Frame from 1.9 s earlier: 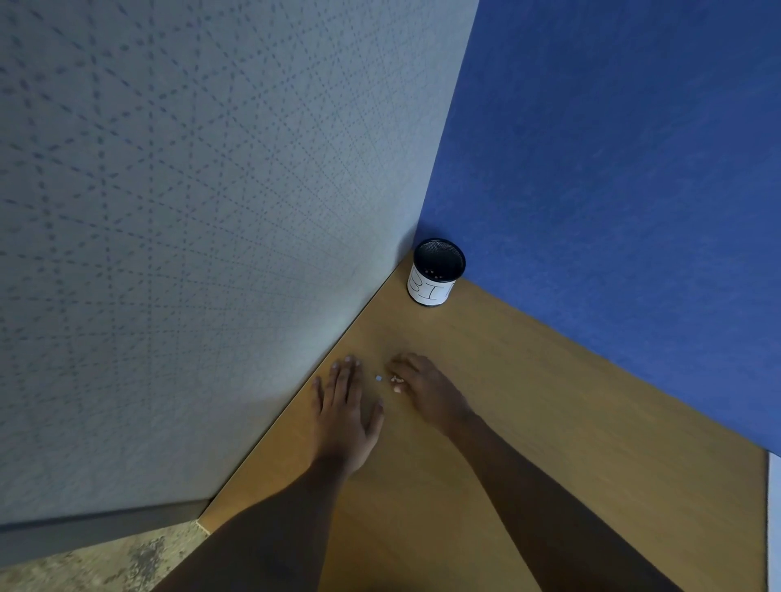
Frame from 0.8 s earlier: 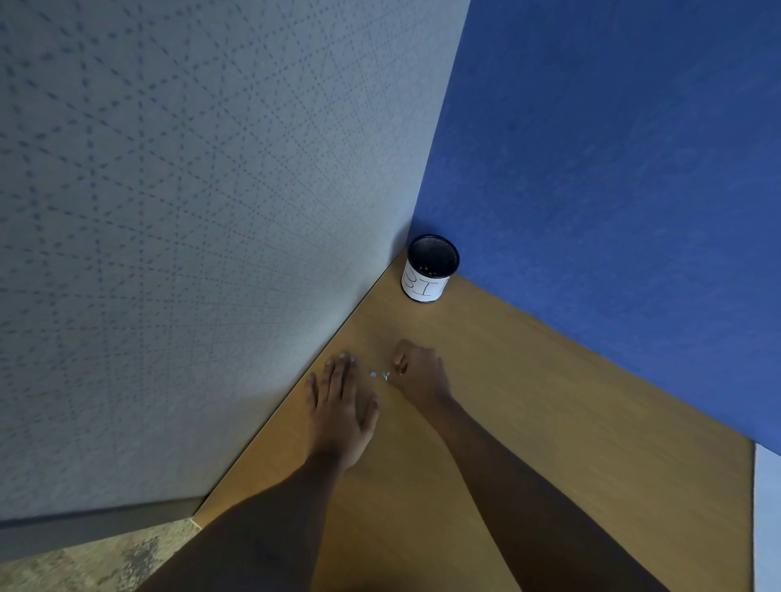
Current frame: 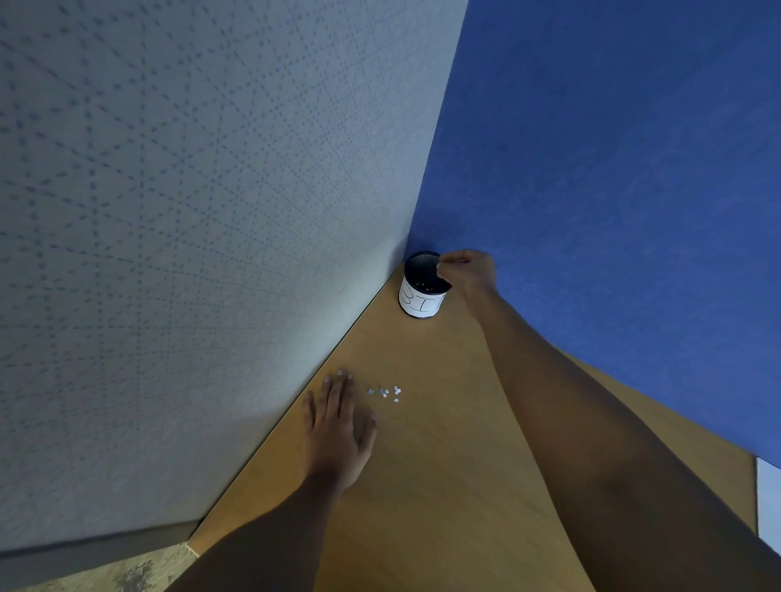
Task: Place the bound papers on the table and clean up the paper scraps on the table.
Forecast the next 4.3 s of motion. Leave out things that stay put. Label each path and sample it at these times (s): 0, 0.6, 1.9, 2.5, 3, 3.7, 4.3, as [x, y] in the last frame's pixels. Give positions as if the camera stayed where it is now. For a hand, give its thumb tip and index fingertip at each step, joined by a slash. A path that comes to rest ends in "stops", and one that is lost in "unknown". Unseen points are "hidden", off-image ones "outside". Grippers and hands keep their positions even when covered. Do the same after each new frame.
small white paper scraps: [388, 392] [388, 392] [402, 391] [394, 394] [396, 388] [400, 379] [435, 286]
right hand: [443, 271]/[438, 259] [448, 277]/[436, 266] [411, 381]/[403, 380] [397, 392]/[393, 387] [406, 383]/[397, 383] [402, 390]/[400, 384] [438, 285]/[434, 282]

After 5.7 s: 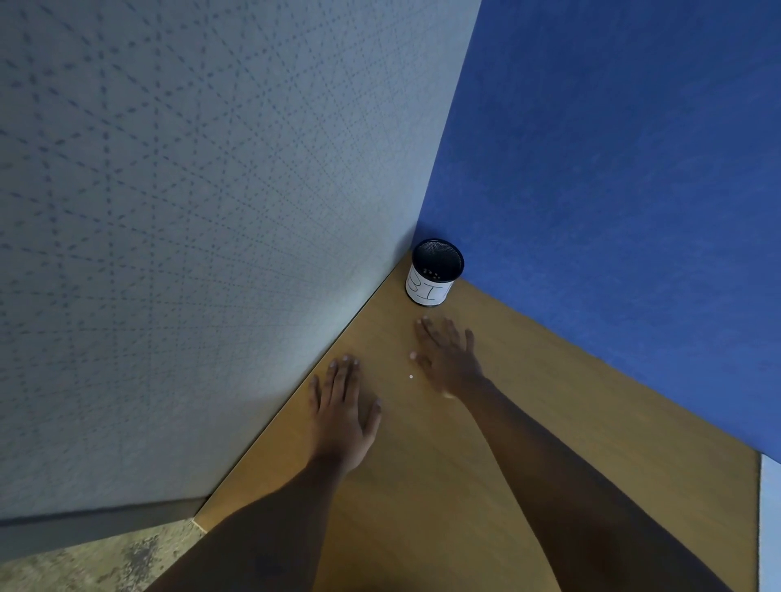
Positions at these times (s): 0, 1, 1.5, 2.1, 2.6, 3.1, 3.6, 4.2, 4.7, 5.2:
right hand: [414, 351]/[419, 321] [410, 396]/[426, 363] [414, 405]/[438, 370] [413, 391]/[430, 358] [421, 393]/[425, 372] [402, 399]/[401, 381] [406, 376]/[401, 372] [410, 390]/[408, 387] [401, 367]/[405, 364] [432, 297]/[429, 309]

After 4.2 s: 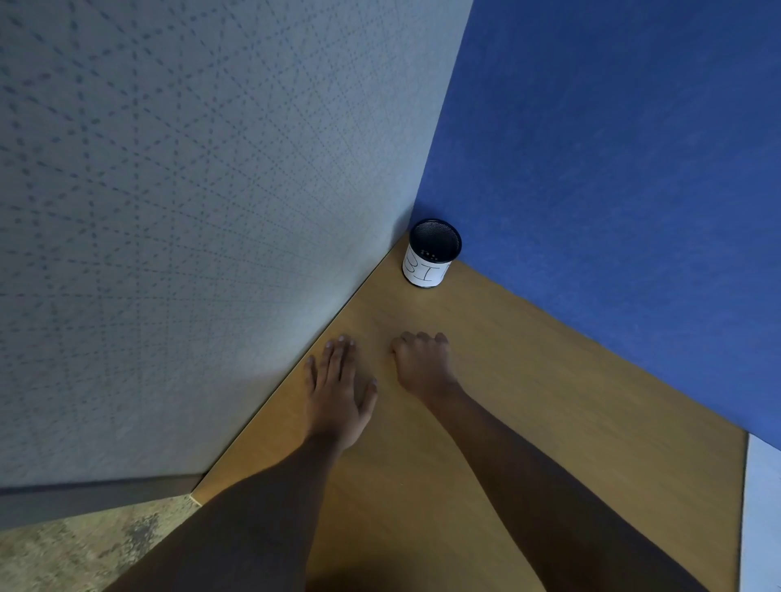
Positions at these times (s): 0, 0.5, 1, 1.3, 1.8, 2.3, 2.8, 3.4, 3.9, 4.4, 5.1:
right hand: [407, 371]/[405, 367] [399, 348]/[402, 345] [431, 278]/[427, 289] [452, 224]/[445, 228] [442, 240]/[440, 239] [415, 363]/[411, 342] [399, 371]/[397, 350] [397, 375]/[396, 347] [397, 375]/[397, 352] [393, 381]/[401, 363] [409, 345]/[410, 343]

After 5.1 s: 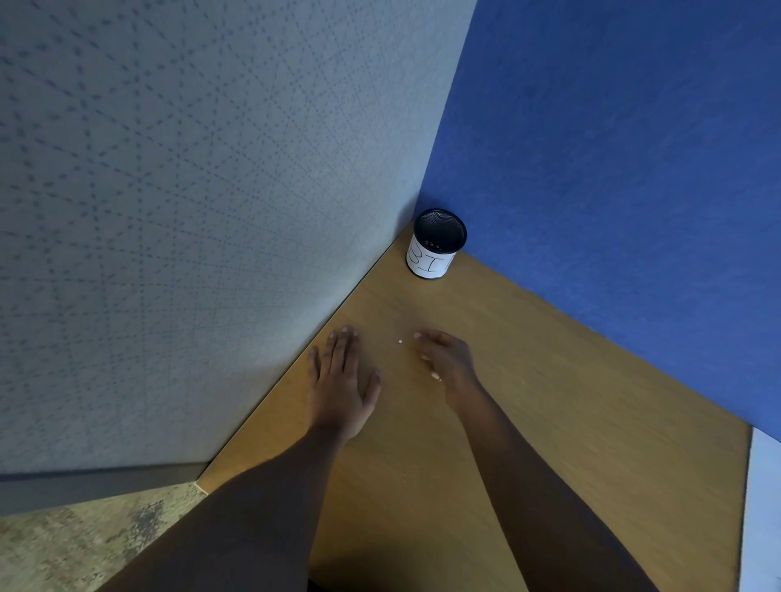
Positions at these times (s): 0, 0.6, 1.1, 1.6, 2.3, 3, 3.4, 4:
right hand: [413, 336]/[414, 335] [411, 341]/[406, 339] [413, 340]/[406, 345] [409, 344]/[411, 334] [442, 272]/[440, 281] [450, 232]/[446, 229] [420, 329]/[411, 329] [414, 336]/[408, 342]

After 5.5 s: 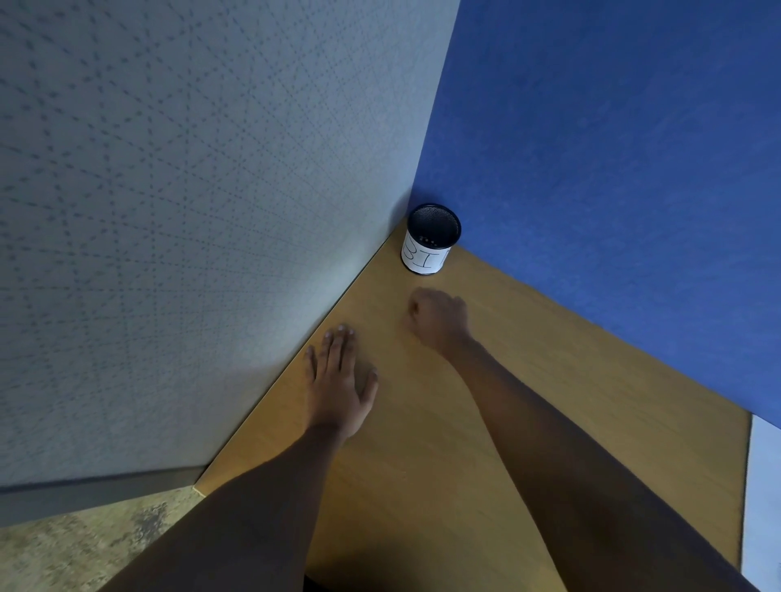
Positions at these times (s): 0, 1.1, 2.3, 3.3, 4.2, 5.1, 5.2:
left hand: [373, 369]/[348, 332] [373, 370]/[362, 334] stops
right hand: [409, 307]/[413, 310] [461, 290]/[455, 288] [453, 365]/[456, 361] [461, 367]/[467, 364] [463, 356]/[462, 354] [459, 357]/[462, 358] [457, 366]/[458, 363]

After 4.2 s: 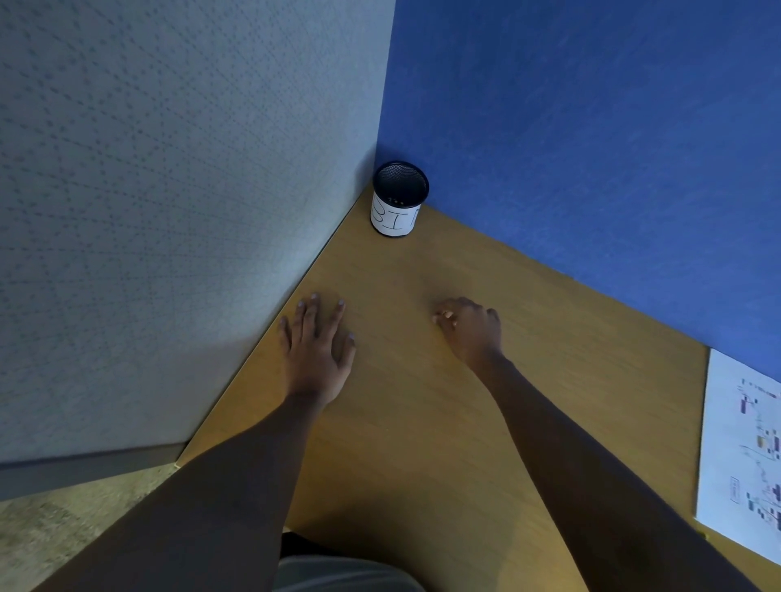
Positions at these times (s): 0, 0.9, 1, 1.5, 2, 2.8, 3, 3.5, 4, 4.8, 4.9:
left hand: [348, 336]/[337, 302] [348, 337]/[337, 303] [348, 337]/[337, 303] [347, 339]/[338, 313] [343, 364]/[339, 337] [374, 413]/[373, 401] [382, 424]/[382, 417] [374, 420]/[382, 419] [377, 452]/[382, 432] [373, 426]/[379, 420] [374, 428]/[380, 419]
right hand: [439, 315]/[438, 314] [435, 316]/[439, 317] [434, 326]/[436, 323] [403, 431]/[405, 419] [392, 440]/[397, 440] [405, 423]/[405, 422] [417, 423]/[416, 420] [435, 420]/[425, 414] [411, 447]/[407, 427] [395, 442]/[408, 442] [394, 437]/[406, 437]

